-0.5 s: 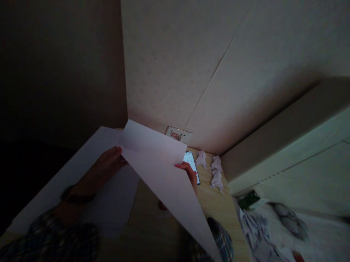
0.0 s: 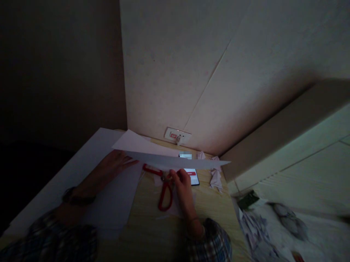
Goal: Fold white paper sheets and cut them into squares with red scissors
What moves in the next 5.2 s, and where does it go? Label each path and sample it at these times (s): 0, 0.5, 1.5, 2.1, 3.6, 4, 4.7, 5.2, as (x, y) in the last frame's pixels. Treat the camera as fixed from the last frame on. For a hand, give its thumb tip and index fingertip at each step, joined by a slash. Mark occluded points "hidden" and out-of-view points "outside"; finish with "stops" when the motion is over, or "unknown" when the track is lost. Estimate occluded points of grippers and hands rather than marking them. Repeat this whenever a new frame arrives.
large diagonally folded white paper sheet: (159, 155) (155, 154) (147, 153) (155, 157) (151, 151) (150, 170) (156, 188) (153, 199)
right hand: (170, 170)/(171, 179) (158, 180)/(154, 179) (157, 179)/(163, 171) (161, 181)/(164, 171) (154, 179)/(157, 177) (167, 173)/(166, 170) (177, 168)/(176, 160) (162, 176)/(162, 176)

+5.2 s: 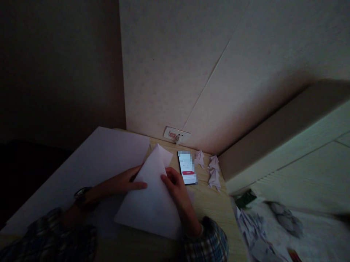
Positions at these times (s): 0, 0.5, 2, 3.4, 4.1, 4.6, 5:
large diagonally folded white paper sheet: (151, 198) (147, 201) (141, 200) (141, 202) stops
left hand: (149, 185)/(155, 173) (151, 167)/(148, 171) (144, 159)/(142, 158) (142, 156)/(139, 156) (138, 157)/(134, 158) (138, 154)/(134, 157) (142, 158)/(131, 160)
right hand: (161, 175)/(160, 175) (155, 179)/(154, 178) (151, 184)/(154, 170) (150, 186)/(151, 182) stops

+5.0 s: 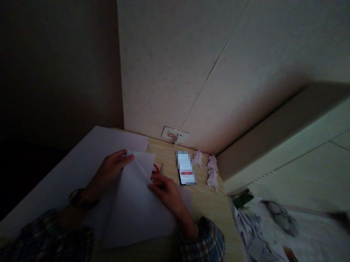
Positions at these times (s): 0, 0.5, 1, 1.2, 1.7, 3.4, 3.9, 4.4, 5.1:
large diagonally folded white paper sheet: (137, 204) (139, 198) (146, 189) (146, 189) (150, 188) (146, 152) (144, 154) (147, 156) (148, 166)
left hand: (139, 158)/(129, 160) (141, 159)/(136, 160) (142, 162)/(139, 164) (142, 162)/(137, 168) (145, 165)/(141, 169) (115, 142)/(119, 135) (134, 160)/(135, 157) (133, 163)/(135, 160) (132, 174)/(133, 167)
right hand: (148, 187)/(147, 183) (151, 183)/(150, 179) (156, 178)/(157, 174) (156, 177)/(158, 175) (160, 173)/(162, 172) (170, 173)/(171, 176) (182, 179)/(174, 177) unknown

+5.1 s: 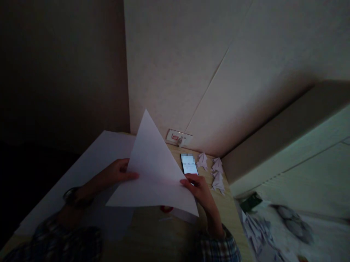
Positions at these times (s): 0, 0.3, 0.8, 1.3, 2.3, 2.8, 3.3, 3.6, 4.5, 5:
large diagonally folded white paper sheet: (154, 169) (151, 172) (151, 177) (151, 177) (149, 163) (152, 164) (153, 154) (154, 161) (151, 168) (151, 168)
left hand: (139, 177)/(139, 170) (139, 176)/(138, 167) (139, 175)/(130, 182) (138, 174)/(132, 181) (136, 162)/(136, 161) (138, 159)/(133, 148) (135, 168)/(138, 160) (134, 173)/(129, 168) (135, 179)/(122, 183) (135, 176)/(135, 166)
right hand: (180, 181)/(180, 188) (175, 186)/(178, 194) (175, 185)/(178, 195) (176, 186)/(179, 194) (187, 174)/(179, 174) (181, 179)/(177, 175) (182, 173)/(180, 177) (180, 174)/(178, 180) (174, 182)/(175, 184) (175, 180)/(179, 178)

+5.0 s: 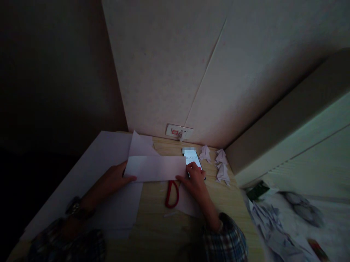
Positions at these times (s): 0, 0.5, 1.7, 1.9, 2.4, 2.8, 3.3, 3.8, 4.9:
large diagonally folded white paper sheet: (152, 164) (151, 164) (149, 158) (149, 158) (148, 155) (145, 155) (142, 155) (139, 151) (128, 149)
left hand: (136, 174)/(136, 164) (136, 174)/(135, 162) (145, 171)/(152, 167) (143, 172)/(151, 169) (139, 170)/(147, 167) (131, 167)/(140, 163) (123, 167)/(133, 159) (119, 161)/(129, 154) (129, 156)/(126, 154)
right hand: (178, 174)/(182, 172) (166, 184)/(157, 177) (163, 173)/(159, 169) (163, 173)/(157, 168) (182, 167)/(177, 166) (203, 165)/(202, 173) (208, 163)/(204, 171) (203, 164)/(203, 172) (204, 163)/(204, 172)

